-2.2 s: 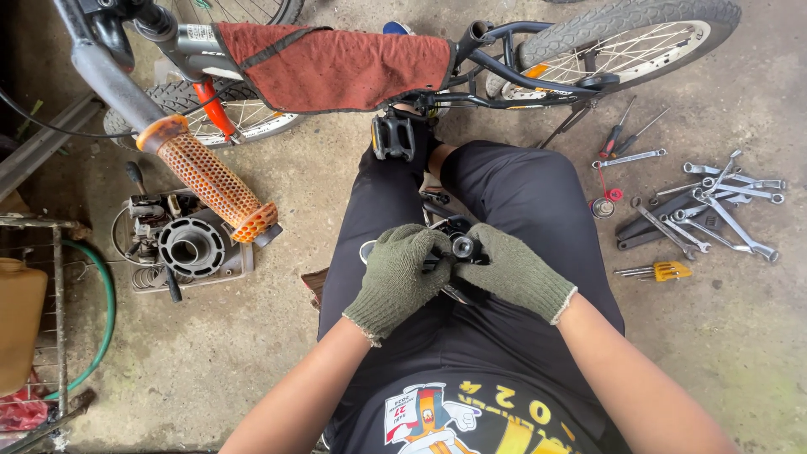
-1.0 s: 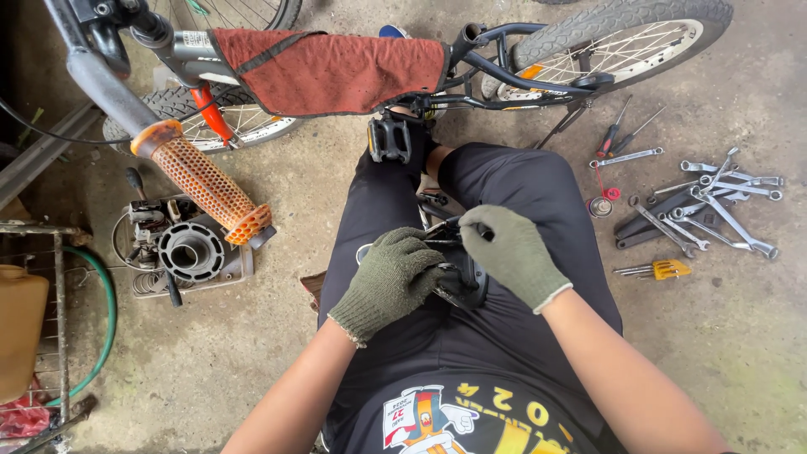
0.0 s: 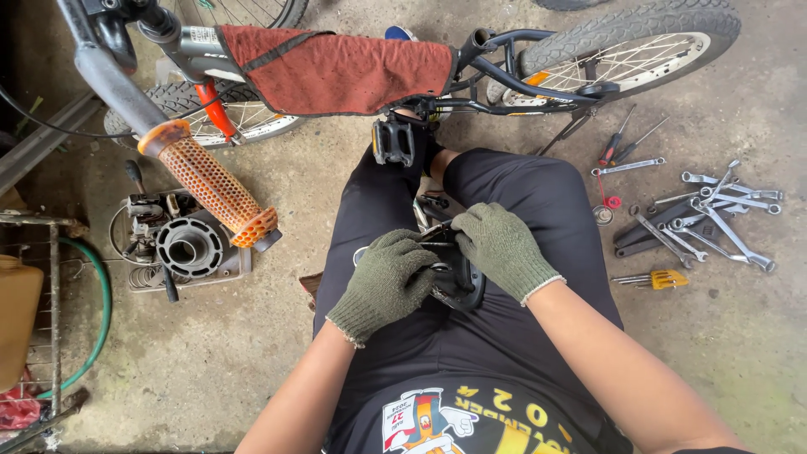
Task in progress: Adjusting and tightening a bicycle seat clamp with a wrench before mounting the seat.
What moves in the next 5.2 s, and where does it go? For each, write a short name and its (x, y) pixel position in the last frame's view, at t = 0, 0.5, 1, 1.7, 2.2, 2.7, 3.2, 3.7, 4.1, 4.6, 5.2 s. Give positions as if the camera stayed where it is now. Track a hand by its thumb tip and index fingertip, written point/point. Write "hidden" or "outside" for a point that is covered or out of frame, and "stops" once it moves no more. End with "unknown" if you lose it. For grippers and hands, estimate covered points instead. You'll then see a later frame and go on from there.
left hand: (434, 276)/(437, 260) (431, 276)/(435, 261) (431, 276)/(436, 262) (431, 276)/(436, 263) (434, 276)/(438, 265) (433, 277)/(438, 262) (434, 276)/(438, 260) (434, 276)/(438, 261) (433, 274)/(437, 259) (437, 269)/(436, 258) (437, 264)/(437, 212)
right hand: (459, 236)/(457, 226) (461, 243)/(463, 236) (454, 260)/(452, 245) (440, 252)/(439, 229) (438, 250)/(433, 229) (459, 233)/(465, 206) (453, 262)/(459, 214) (447, 255)/(454, 226) (449, 258)/(452, 227) (452, 258)/(450, 233) (450, 252)/(446, 230)

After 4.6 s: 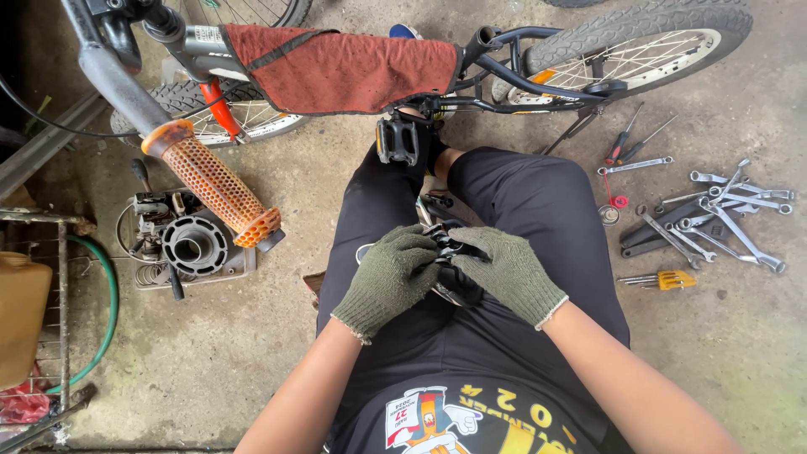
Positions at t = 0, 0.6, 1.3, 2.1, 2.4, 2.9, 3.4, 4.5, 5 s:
left hand: (439, 271)/(438, 260) (440, 266)/(439, 214) (445, 265)/(444, 221) (441, 265)/(439, 217) (439, 267)/(439, 216) (442, 272)/(443, 225) (443, 272)/(448, 232) (441, 268)/(445, 232) (442, 267)/(442, 227)
right hand: (455, 260)/(453, 235) (453, 254)/(449, 232) (435, 255)/(442, 232) (445, 257)/(445, 228) (445, 255)/(439, 230) (461, 265)/(451, 247) (461, 257)/(452, 246) stops

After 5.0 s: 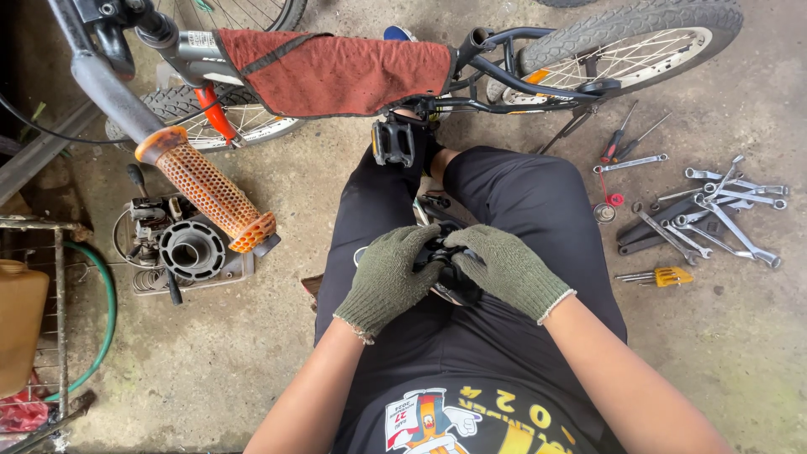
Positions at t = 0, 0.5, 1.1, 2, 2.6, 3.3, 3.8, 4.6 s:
black bicycle saddle with seat clamp: (448, 262) (446, 262) (446, 262) (445, 261) (433, 259) (448, 228) stops
left hand: (439, 266)/(439, 226) (440, 266)/(439, 228) (438, 265)/(441, 229) (437, 267)/(438, 231) (425, 293)/(413, 213) (386, 202)/(377, 184) (436, 209)/(434, 203) (430, 205)/(430, 199)
right hand: (456, 257)/(449, 232) (457, 260)/(444, 243) (458, 256)/(446, 237) (441, 275)/(439, 231) (436, 281)/(436, 235) (455, 247)/(469, 209) (456, 244)/(472, 204) (447, 243)/(463, 206)

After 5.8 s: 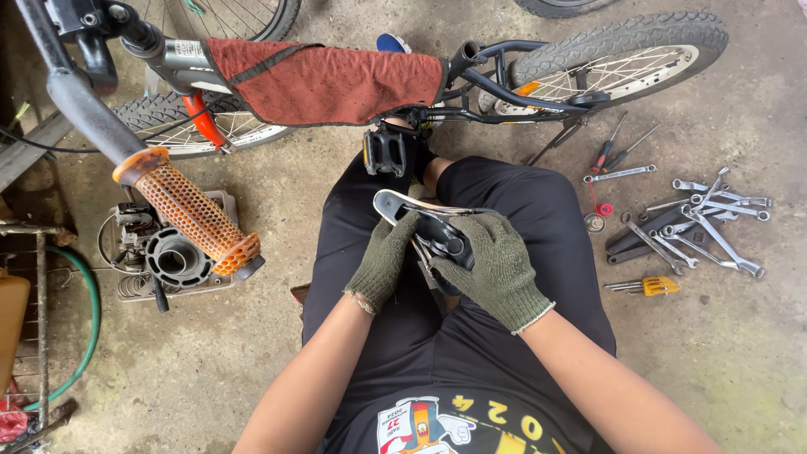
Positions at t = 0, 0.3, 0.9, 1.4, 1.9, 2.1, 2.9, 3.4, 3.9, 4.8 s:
black bicycle saddle with seat clamp: (438, 235) (439, 235) (437, 235) (429, 242) (430, 222) (437, 214) (445, 219) stops
left hand: (425, 217)/(424, 211) (418, 216)/(418, 211) (425, 212)/(422, 207) (424, 201)/(424, 200) (401, 196)/(424, 199) (413, 212)/(423, 191) (435, 227)/(431, 199) stops
right hand: (435, 257)/(452, 216) (436, 251)/(455, 216) (434, 259)/(454, 213) (467, 231)/(473, 198) (452, 233)/(453, 212) (454, 225)/(458, 204) (447, 232)/(458, 208) (447, 233)/(461, 211) (454, 235)/(457, 223) (458, 225)/(468, 199)

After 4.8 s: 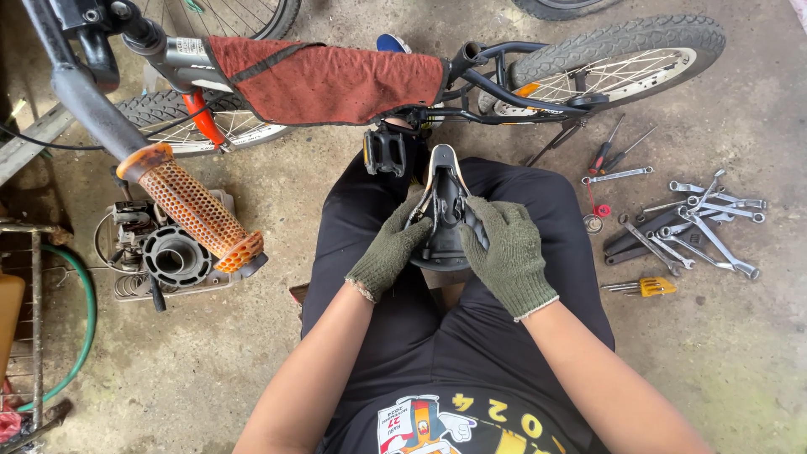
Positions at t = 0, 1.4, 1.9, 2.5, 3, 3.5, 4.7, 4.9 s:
black bicycle saddle with seat clamp: (445, 217) (446, 214) (447, 216) (449, 219) (448, 221) (448, 221) (465, 189) (509, 159)
left hand: (436, 227)/(433, 196) (432, 225)/(426, 183) (434, 227)/(428, 185) (437, 234)/(432, 191) (452, 245)/(445, 199) (448, 237)/(445, 196) (410, 207)/(407, 177) (403, 204)/(412, 181)
right hand: (459, 224)/(469, 197) (474, 227)/(474, 200) (456, 238)/(464, 199) (460, 235)/(469, 204) (460, 240)/(463, 205) (460, 235)/(471, 204) (495, 205)/(502, 191) (528, 186)/(539, 177)

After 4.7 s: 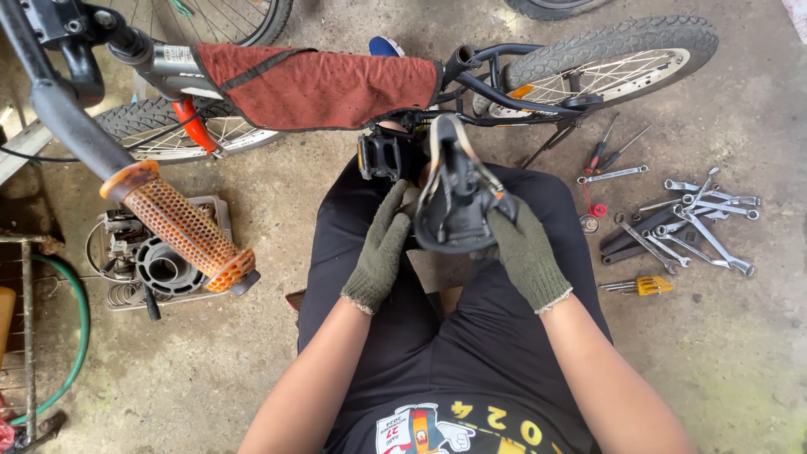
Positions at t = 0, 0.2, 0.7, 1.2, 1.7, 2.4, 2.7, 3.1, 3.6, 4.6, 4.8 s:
black bicycle saddle with seat clamp: (459, 195) (503, 165) (473, 166) (509, 128) (501, 90) (506, 85) (508, 85) (508, 88) (508, 87) (454, 170) (418, 220)
left hand: (404, 216)/(401, 184) (397, 212)/(406, 188) (408, 215)/(418, 193) (411, 220)/(421, 201) (423, 228)/(426, 208) (429, 223)/(431, 207) (429, 220)/(430, 203) (427, 220)/(429, 205) (417, 207)/(428, 195) (394, 200)/(414, 184) (390, 211)/(397, 202)
right hand: (490, 212)/(497, 197) (523, 193)/(533, 183) (498, 185)/(514, 169) (533, 156)/(534, 140) (525, 115)/(527, 104) (525, 110)/(521, 102) (519, 120)/(523, 107) (508, 143)/(520, 108) (544, 121)/(528, 112) (482, 189)/(494, 172) (449, 230)/(461, 198)

